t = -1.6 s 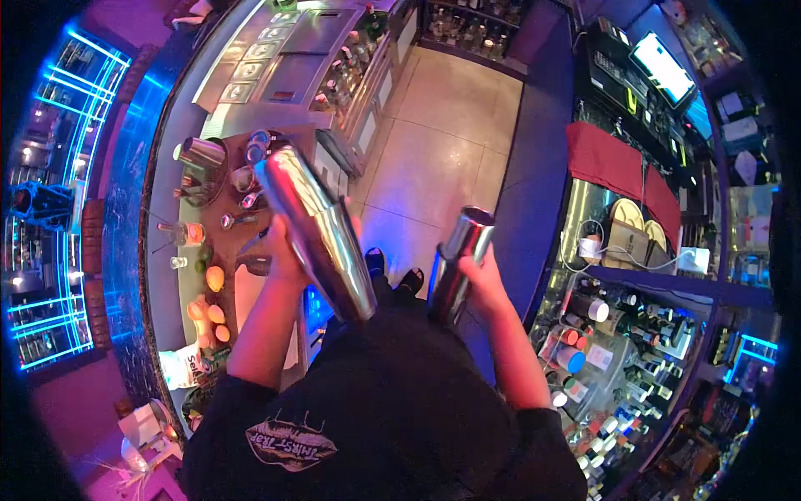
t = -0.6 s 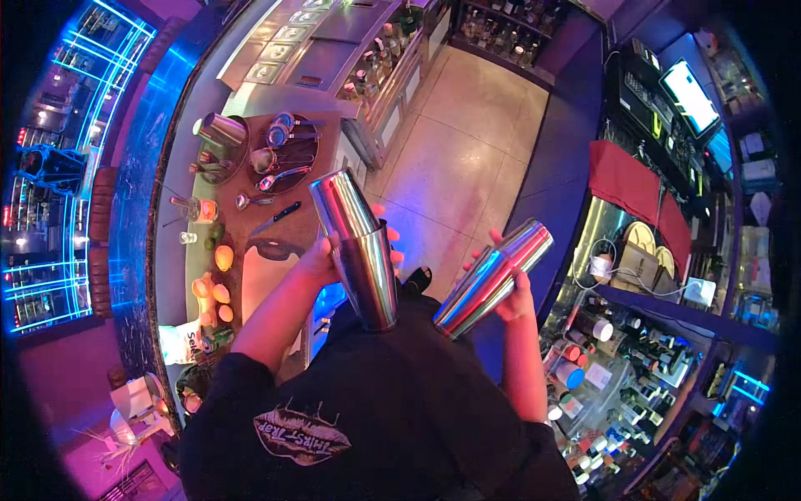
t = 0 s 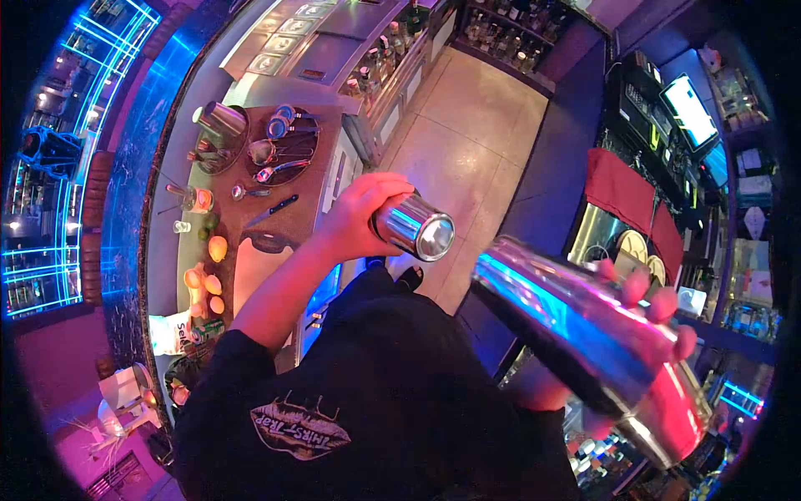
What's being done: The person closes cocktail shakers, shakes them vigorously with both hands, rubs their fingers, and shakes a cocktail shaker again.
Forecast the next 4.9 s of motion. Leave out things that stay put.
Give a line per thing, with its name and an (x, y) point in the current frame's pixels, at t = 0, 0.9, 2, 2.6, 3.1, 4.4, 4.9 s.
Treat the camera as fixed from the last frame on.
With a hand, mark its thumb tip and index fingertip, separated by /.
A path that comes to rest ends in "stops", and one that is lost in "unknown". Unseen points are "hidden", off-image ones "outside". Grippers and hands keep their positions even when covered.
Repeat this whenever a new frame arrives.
stainless steel cocktail shaker: (403, 223) (389, 232) (364, 238) (379, 202) (404, 51) (364, 172) (521, 122)
stainless steel cocktail shaker: (588, 344) (540, 284) (498, 288) (502, 260) (480, 288) (474, 245) (616, 168)
left hand: (402, 245)/(410, 189) (396, 262)/(397, 209) (345, 202)/(387, 210) (383, 241)/(390, 183) (469, 121)/(451, 42) (337, 174)/(396, 159) (516, 124)/(534, 101)
right hand: (595, 415)/(689, 339) (549, 325)/(587, 222) (542, 272)/(505, 244) (498, 264)/(498, 230) (482, 290)/(490, 254) (485, 248)/(488, 225) (617, 164)/(617, 135)

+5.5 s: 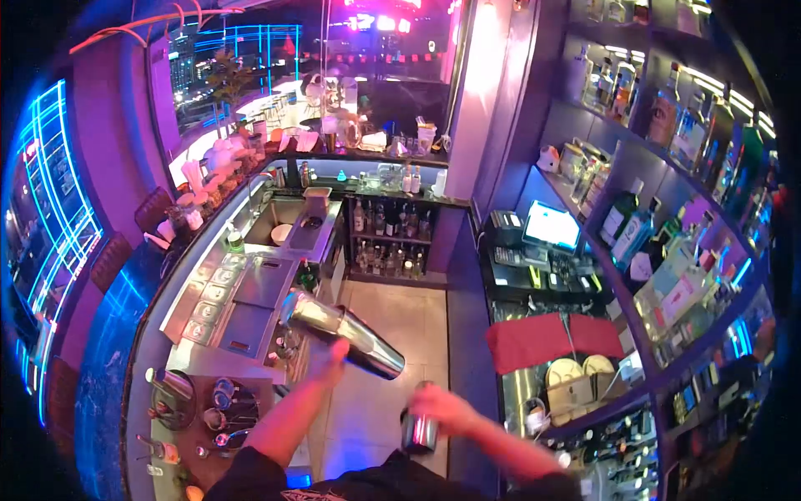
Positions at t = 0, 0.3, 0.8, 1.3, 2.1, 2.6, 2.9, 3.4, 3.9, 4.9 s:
stainless steel cocktail shaker: (343, 333) (335, 372) (278, 447) (340, 464) (335, 462) outside outside outside outside outside
stainless steel cocktail shaker: (421, 420) (425, 443) (408, 444) (454, 402) (441, 476) (378, 496) (394, 465) (430, 465) (434, 477) (397, 489)
left hand: (349, 344)/(340, 315) (356, 397)/(347, 375) (301, 448)/(283, 418) (346, 462)/(347, 460) (345, 479)/(339, 452) outside/(309, 492) outside outside outside outside
right hand: (423, 426)/(413, 406) (410, 439)/(414, 417) (410, 444)/(410, 426) (441, 411)/(449, 390) (410, 484)/(443, 451) (379, 463)/(378, 455) (393, 462)/(394, 447) (423, 475)/(422, 463) (413, 478)/(411, 463) (378, 496)/(378, 482)

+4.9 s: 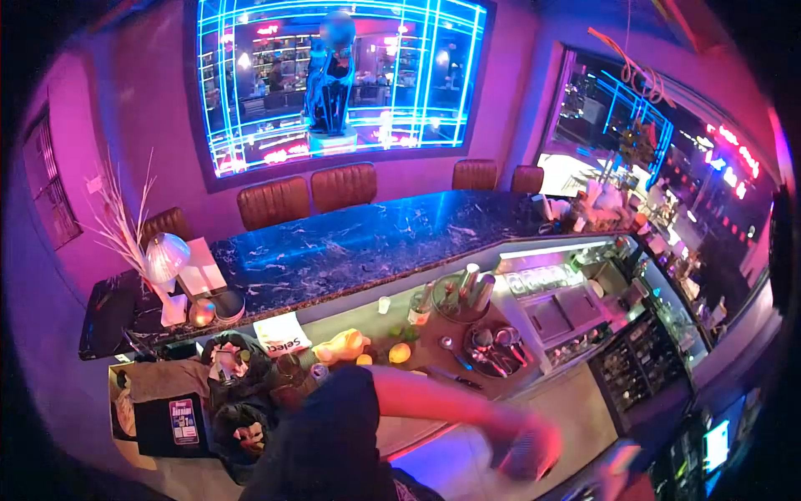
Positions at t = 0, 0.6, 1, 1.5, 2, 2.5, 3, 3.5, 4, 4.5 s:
stainless steel cocktail shaker: (528, 453) (566, 386) (560, 390) (552, 393) (544, 397) (503, 444) (542, 395) (480, 451) (522, 472) (564, 430)
stainless steel cocktail shaker: (613, 471) (543, 484) (544, 482) (545, 479) (546, 476) (622, 469) (543, 486) outside (616, 469) outside
left hand: (532, 462)/(541, 451) (570, 401)/(576, 382) (549, 434)/(570, 410) (523, 451)/(541, 443) (541, 411)/(551, 392) (500, 456)/(513, 454) (539, 418)/(550, 393) (487, 433)/(495, 447) (516, 472)/(542, 468) (551, 442)/(571, 422)
right hand: (599, 468)/(606, 461) (577, 472)/(584, 464) (590, 455)/(595, 449) (585, 466)/(590, 461) (566, 473)/(576, 466) (607, 461)/(608, 463) (534, 490)/(549, 479) outside/(557, 496) (594, 478)/(616, 471) (602, 499)/(625, 494)

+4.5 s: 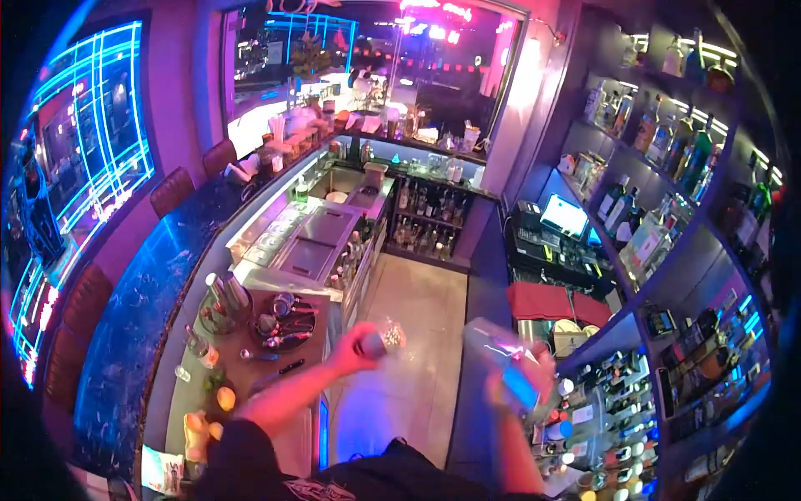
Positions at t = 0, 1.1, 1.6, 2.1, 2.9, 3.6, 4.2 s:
stainless steel cocktail shaker: (378, 342) (372, 356) (390, 265) (396, 265) (420, 220) (401, 241) (418, 272)
stainless steel cocktail shaker: (507, 363) (478, 386) (456, 364) (478, 319) (479, 302) (467, 264) (500, 221)
left hand: (379, 358)/(376, 331) (388, 385)/(383, 364) (404, 274)/(386, 252) (408, 279)/(396, 264) (431, 235)/(421, 219) (415, 234)/(411, 225) (411, 279)/(428, 265)
right hand: (471, 366)/(487, 345) (476, 378)/(479, 367) (456, 368)/(458, 353) (467, 329)/(477, 308) (481, 316)/(480, 298) (467, 277)/(468, 266) (489, 220)/(501, 216)

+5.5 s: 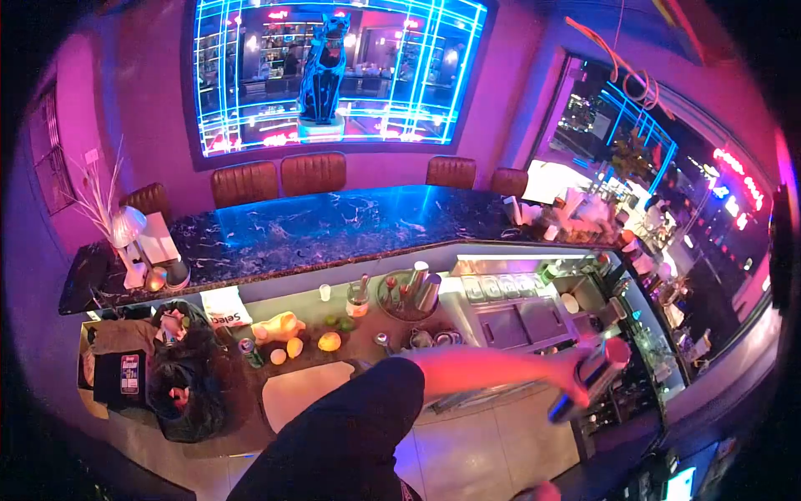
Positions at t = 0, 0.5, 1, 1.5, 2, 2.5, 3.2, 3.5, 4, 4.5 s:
stainless steel cocktail shaker: (591, 378) (503, 409) hidden hidden hidden hidden (471, 415) (476, 403) (457, 429) (406, 469)
stainless steel cocktail shaker: hidden (456, 500) hidden hidden hidden hidden outside outside outside outside
left hand: (573, 412)/(596, 378) (478, 451)/(500, 423) unknown
right hand: outside/(543, 486) outside unknown

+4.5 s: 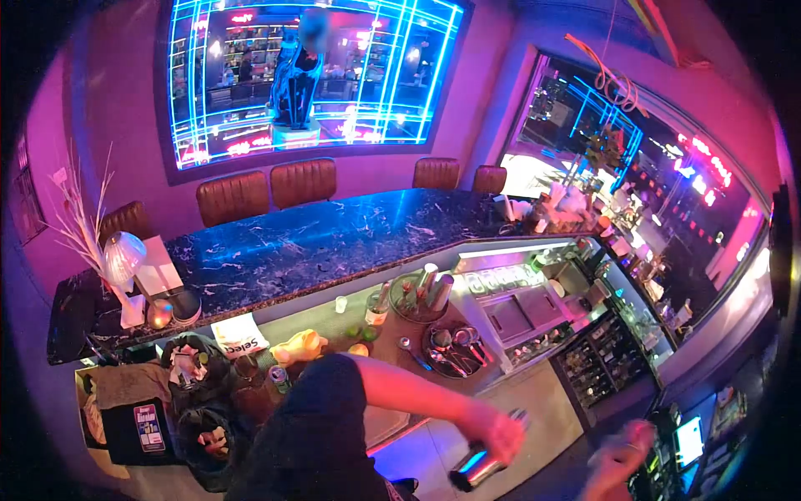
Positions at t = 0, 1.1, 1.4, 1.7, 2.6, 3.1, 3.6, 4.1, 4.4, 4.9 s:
stainless steel cocktail shaker: (488, 455) (528, 384) (444, 443) (452, 444) (538, 432) (497, 482) (482, 429) (428, 484) outside (547, 433)
stainless steel cocktail shaker: (623, 451) (514, 484) outside (504, 498) (559, 483) (569, 487) hidden hidden hidden outside
left hand: (494, 449)/(512, 444) (525, 402)/(529, 374) (460, 433)/(454, 432) (457, 433)/(464, 442) (530, 441)/(556, 425) (484, 482)/(512, 476) (474, 442)/(498, 415) (432, 492)/(446, 482) outside (532, 460)/(549, 439)
right hand: (586, 460)/(600, 450) (518, 494)/(545, 479) (532, 498)/(518, 486) (527, 493)/(510, 479) (556, 483)/(569, 476) (560, 483)/(565, 483) (510, 485)/(524, 477) outside/(526, 493) outside outside/(543, 492)

